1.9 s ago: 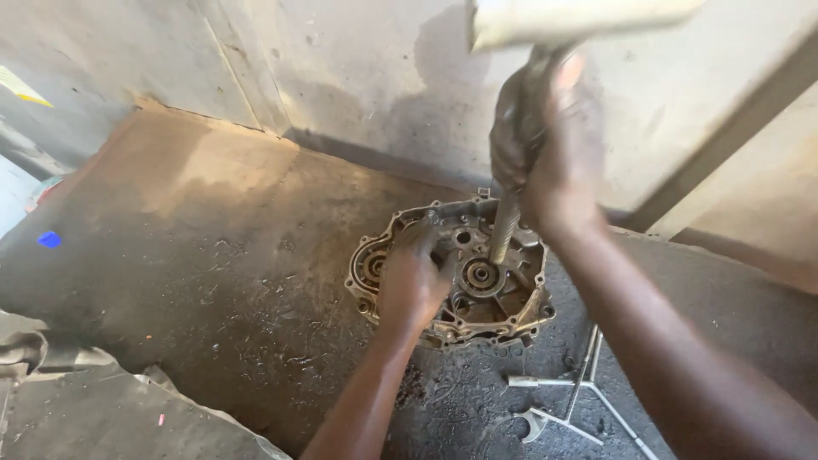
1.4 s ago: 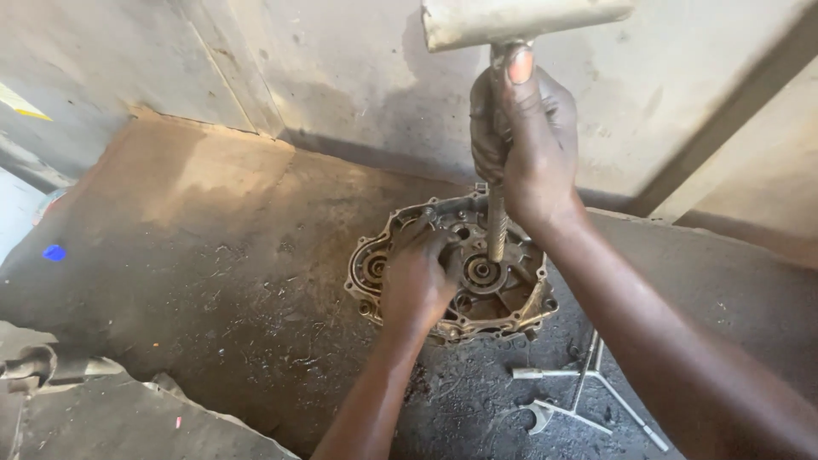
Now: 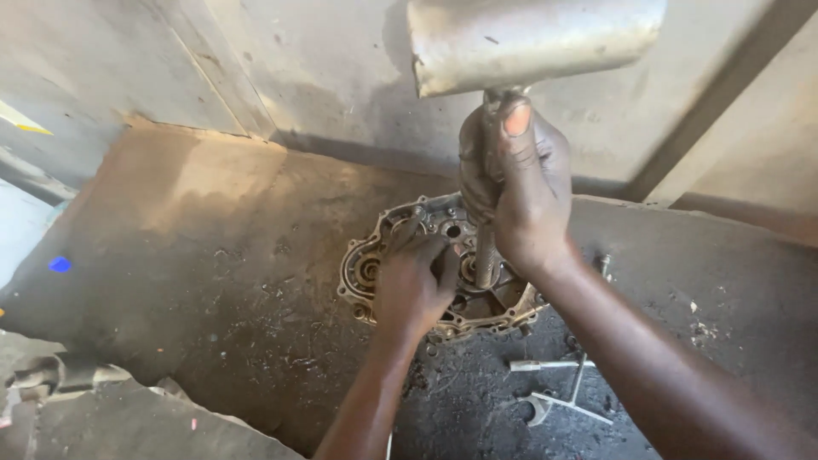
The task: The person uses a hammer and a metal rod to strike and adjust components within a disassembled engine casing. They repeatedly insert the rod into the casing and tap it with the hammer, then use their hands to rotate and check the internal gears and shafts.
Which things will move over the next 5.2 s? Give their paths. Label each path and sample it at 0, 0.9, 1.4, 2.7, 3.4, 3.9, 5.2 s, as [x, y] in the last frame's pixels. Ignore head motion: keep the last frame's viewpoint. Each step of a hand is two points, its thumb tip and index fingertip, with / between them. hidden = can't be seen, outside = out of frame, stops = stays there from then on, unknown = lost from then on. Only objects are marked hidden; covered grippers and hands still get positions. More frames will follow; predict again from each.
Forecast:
metal hammer with rebar handle: [524, 57] [629, 107] [576, 64] [578, 70] [631, 34] [570, 54] [494, 98]
left hand: [456, 251]/[451, 256] [387, 234]/[419, 235] [458, 297]/[446, 246] [414, 254]/[411, 226] [418, 265]/[411, 229] [431, 260]/[421, 254] [430, 277]/[419, 238]
right hand: [519, 105]/[477, 172] [722, 37]/[598, 91] [562, 124]/[523, 184] [569, 137]/[503, 175] [640, 84]/[545, 136] [564, 107]/[510, 174] [544, 28]/[469, 90]

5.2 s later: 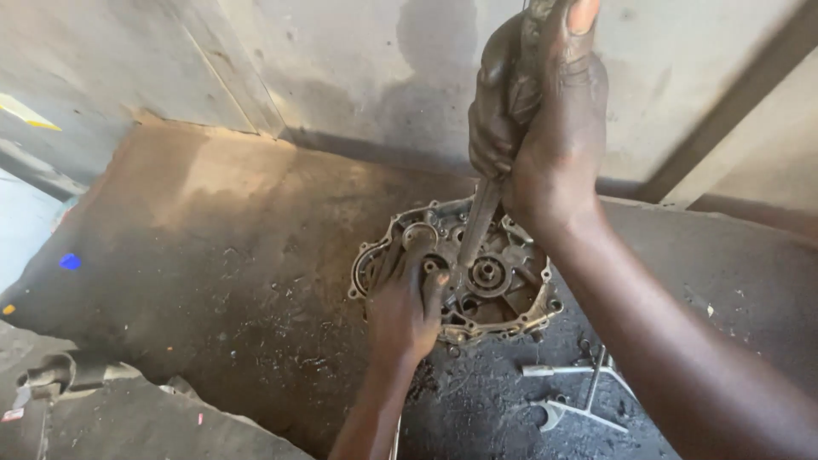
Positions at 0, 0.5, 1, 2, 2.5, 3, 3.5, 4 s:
metal hammer with rebar handle: [524, 89] [536, 64] [714, 28] [524, 53] [499, 1] outside outside [292, 36]
left hand: [442, 275]/[430, 235] [437, 268]/[431, 240] [430, 262]/[421, 238] [424, 260]/[406, 226] [430, 266]/[408, 229] [448, 266]/[410, 228] [453, 269]/[332, 256] [453, 270]/[340, 259]
right hand: [587, 14]/[495, 82] [531, 136]/[469, 175] [725, 76]/[593, 165] [517, 118]/[465, 189] [495, 62]/[451, 124] [489, 61]/[447, 116] [374, 29]/[351, 107] [323, 97]/[305, 146]

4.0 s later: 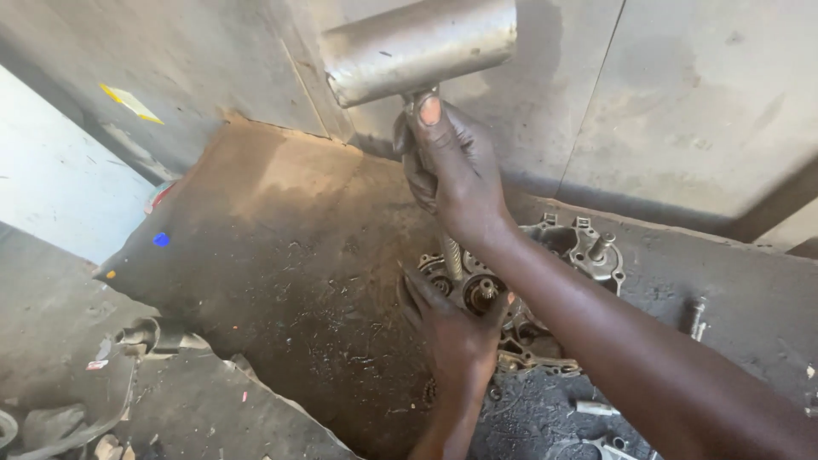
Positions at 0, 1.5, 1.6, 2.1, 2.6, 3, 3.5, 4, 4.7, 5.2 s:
metal hammer with rebar handle: [419, 54] [750, 95] [700, 97] [780, 178] [624, 244] [646, 242] stops
steel crankshaft: [486, 291] [486, 291] [486, 291] [486, 291] [486, 291] [486, 291] [492, 288] [494, 288] [500, 285] [501, 284]
left hand: [516, 289]/[402, 263] [513, 287]/[465, 238] [514, 286]/[465, 237] [514, 291]/[463, 241] [515, 291]/[463, 241] [512, 292]/[463, 241] [485, 299]/[487, 280] [481, 298]/[497, 276] [487, 294]/[498, 275] [501, 298]/[496, 279]
right hand: [430, 111]/[400, 155] [748, 151]/[628, 221] [683, 168]/[596, 201] [760, 223]/[730, 245] [624, 267]/[630, 265] [608, 218]/[609, 209] [581, 231]/[573, 222] [581, 230]/[572, 222] stops

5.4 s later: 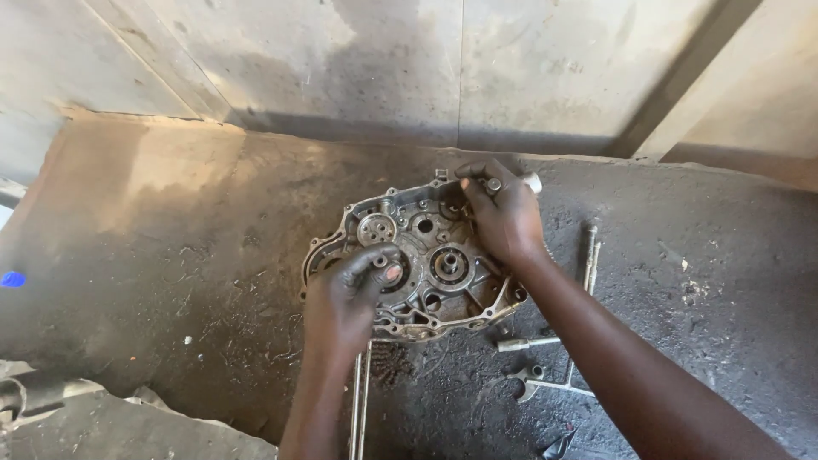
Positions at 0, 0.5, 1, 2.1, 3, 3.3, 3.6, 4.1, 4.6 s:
left hand: [392, 267]/[392, 247] [402, 265]/[385, 252] [392, 273]/[392, 251] [402, 271]/[393, 248] [385, 283]/[391, 258] [400, 271]/[394, 256] [398, 271]/[400, 258] [422, 265]/[388, 262] [398, 275]/[397, 258]

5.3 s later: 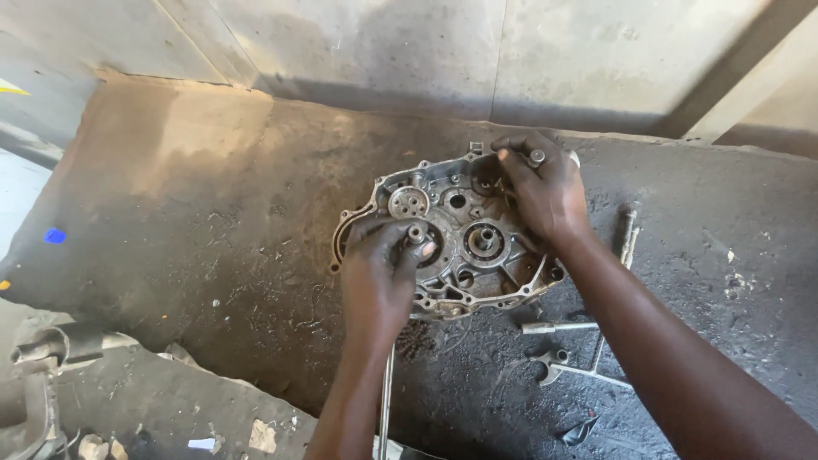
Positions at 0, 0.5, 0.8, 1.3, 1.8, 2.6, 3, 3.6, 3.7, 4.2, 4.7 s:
left hand: [423, 247]/[415, 233] [431, 250]/[424, 227] [430, 247]/[410, 242] [425, 245]/[414, 233] [450, 241]/[426, 220] [428, 247]/[420, 226] [452, 241]/[407, 241] [441, 240]/[409, 236] [446, 237]/[408, 238] [432, 245]/[412, 238] [427, 247]/[420, 222]

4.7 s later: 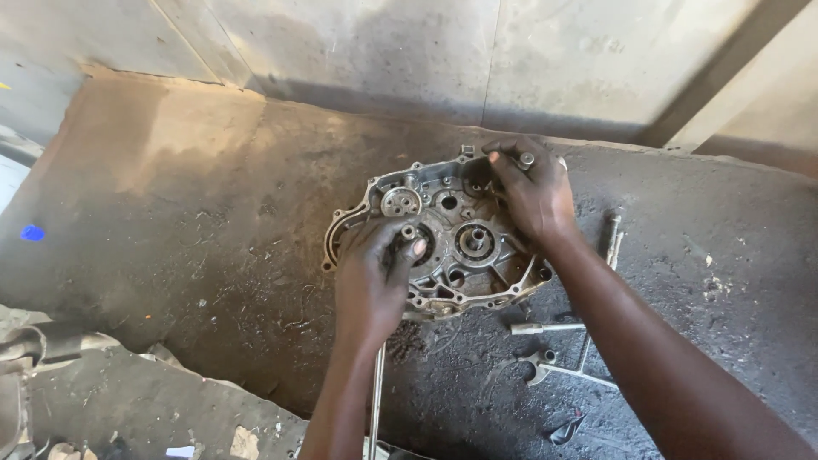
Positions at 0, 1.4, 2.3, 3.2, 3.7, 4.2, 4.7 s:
left hand: [420, 248]/[413, 223] [437, 234]/[400, 239] [440, 238]/[400, 227] [444, 238]/[403, 232] [424, 237]/[400, 240] [422, 248]/[411, 233] [440, 238]/[402, 239]

